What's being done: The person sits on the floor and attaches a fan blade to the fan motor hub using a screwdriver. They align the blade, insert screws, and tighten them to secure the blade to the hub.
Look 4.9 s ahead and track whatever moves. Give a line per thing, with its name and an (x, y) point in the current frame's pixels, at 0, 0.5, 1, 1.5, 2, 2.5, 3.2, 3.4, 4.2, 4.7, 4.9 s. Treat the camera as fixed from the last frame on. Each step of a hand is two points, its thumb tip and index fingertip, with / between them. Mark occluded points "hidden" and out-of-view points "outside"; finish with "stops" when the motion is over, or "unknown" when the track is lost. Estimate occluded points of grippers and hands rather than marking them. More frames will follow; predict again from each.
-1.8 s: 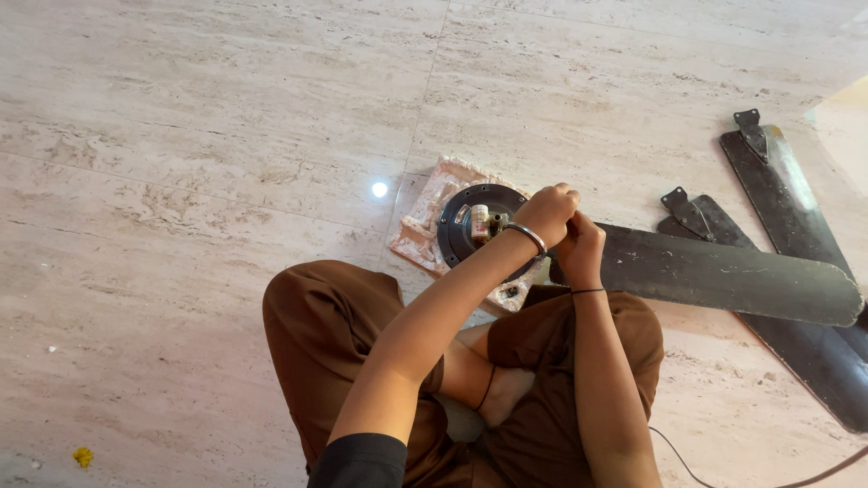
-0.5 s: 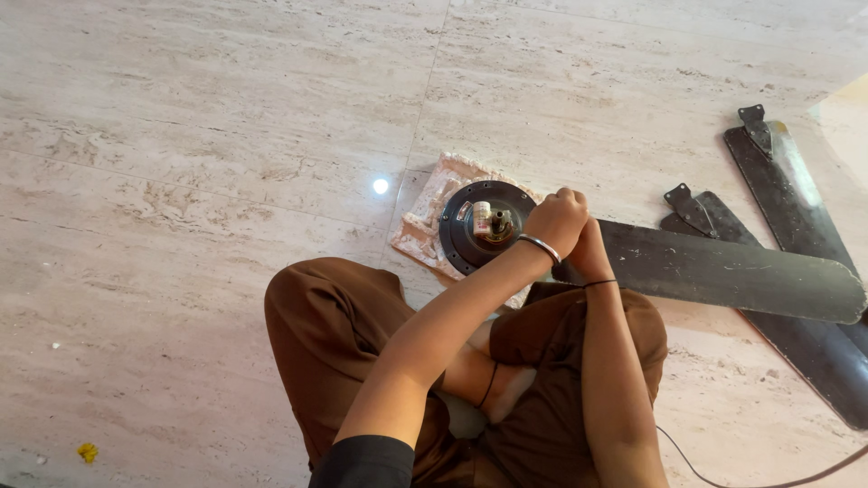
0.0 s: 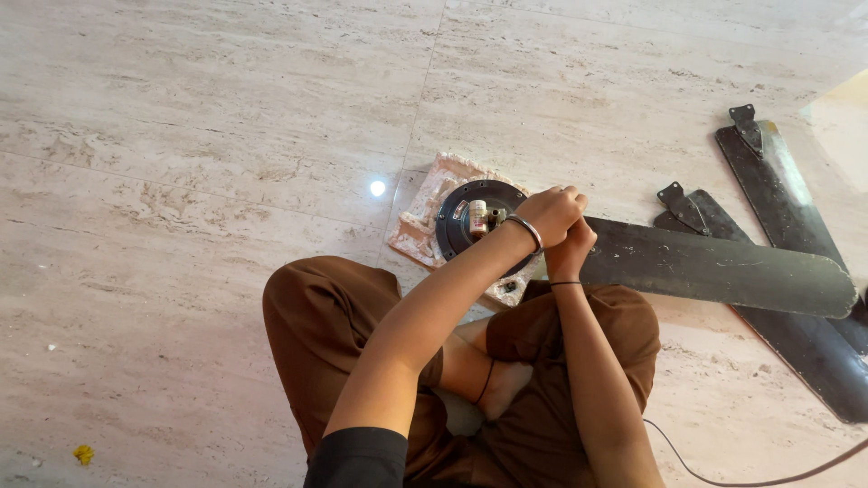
left hand: (562, 219)/(571, 209) (567, 201)/(560, 199) (583, 211)/(569, 208) (575, 216)/(568, 214) (559, 189)/(546, 210) (570, 208)/(557, 219) (564, 213)/(552, 223) (571, 202)/(563, 214) (569, 209)/(558, 218) (576, 215)/(551, 227) (578, 220)/(556, 227)
right hand: (555, 217)/(559, 220) (554, 227)/(555, 225) (553, 219)/(554, 224) (555, 233)/(553, 221) (545, 218)/(548, 214) (545, 229)/(547, 222) (557, 225)/(556, 226) (555, 226)/(556, 230) (557, 219)/(556, 225) (551, 228)/(555, 228) (558, 234)/(558, 235)

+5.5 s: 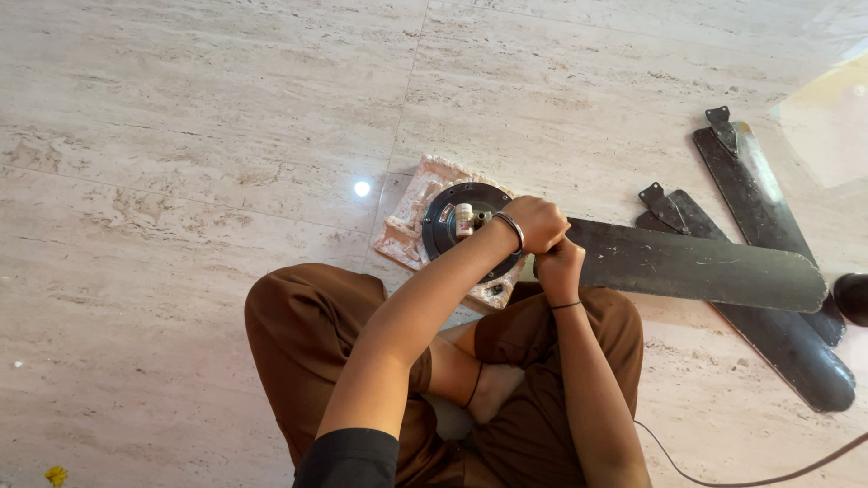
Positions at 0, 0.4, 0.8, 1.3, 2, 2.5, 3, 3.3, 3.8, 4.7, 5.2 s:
left hand: (552, 234)/(545, 237) (551, 234)/(545, 234) (554, 236)/(544, 232) (544, 224)/(538, 236) (553, 220)/(542, 235) (544, 222)/(543, 228) (557, 212)/(538, 228) (558, 222)/(549, 225) (550, 210)/(544, 218) (409, 261)/(405, 248) (405, 263)/(405, 257)
right hand: (544, 242)/(542, 247) (540, 242)/(542, 247) (533, 248)/(535, 253) (542, 233)/(541, 241) (542, 242)/(540, 242) (535, 250)/(538, 245) (540, 238)/(536, 231) (540, 241)/(538, 237) (541, 237)/(537, 237) (552, 230)/(553, 225) (550, 231)/(551, 225)

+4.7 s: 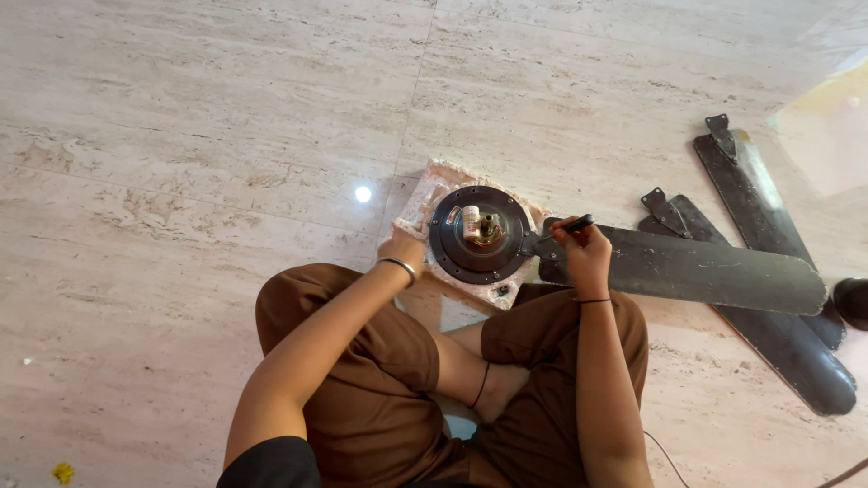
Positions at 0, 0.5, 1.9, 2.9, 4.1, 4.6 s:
black-handled screwdriver: (570, 228) (566, 228) (551, 215) (541, 219) (552, 237) (555, 231)
black fan blade: (685, 268) (685, 267) (679, 235) (682, 235) (690, 251) (690, 251)
left hand: (417, 262)/(413, 249) (413, 264)/(412, 258) (424, 256)/(420, 259) (499, 222)/(489, 222) (595, 203)/(566, 225) (598, 202)/(567, 222)
right hand: (559, 230)/(560, 225) (558, 231)/(559, 225) (547, 217)/(550, 209) (540, 219)/(551, 219) (543, 236)/(544, 229) (544, 235)/(539, 229)

